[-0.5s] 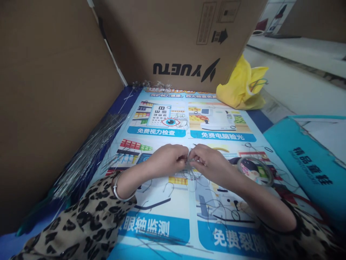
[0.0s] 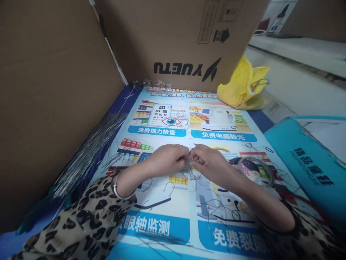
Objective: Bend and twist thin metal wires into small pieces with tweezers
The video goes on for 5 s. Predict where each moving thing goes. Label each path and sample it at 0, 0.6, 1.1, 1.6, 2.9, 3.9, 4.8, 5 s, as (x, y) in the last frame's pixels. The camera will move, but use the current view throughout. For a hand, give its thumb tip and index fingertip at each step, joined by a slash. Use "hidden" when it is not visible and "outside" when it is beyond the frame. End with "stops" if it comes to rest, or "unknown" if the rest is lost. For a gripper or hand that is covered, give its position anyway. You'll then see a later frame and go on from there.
small thin metal wire piece: (189, 157) (187, 158) (186, 156) (183, 148) (177, 146) (178, 151) stops
black plier-like tweezers with yellow grips: hidden hidden hidden (204, 150) (198, 149) (190, 154) stops
left hand: (182, 160)/(183, 163) (182, 159)/(181, 163) (179, 157)/(181, 160) (181, 149)/(182, 151) (175, 146)/(176, 150) (177, 149)/(177, 152) stops
right hand: (194, 161)/(191, 162) (192, 162)/(189, 162) (193, 158)/(191, 163) (202, 156)/(199, 149) (198, 154)/(199, 151) (195, 158)/(196, 156) stops

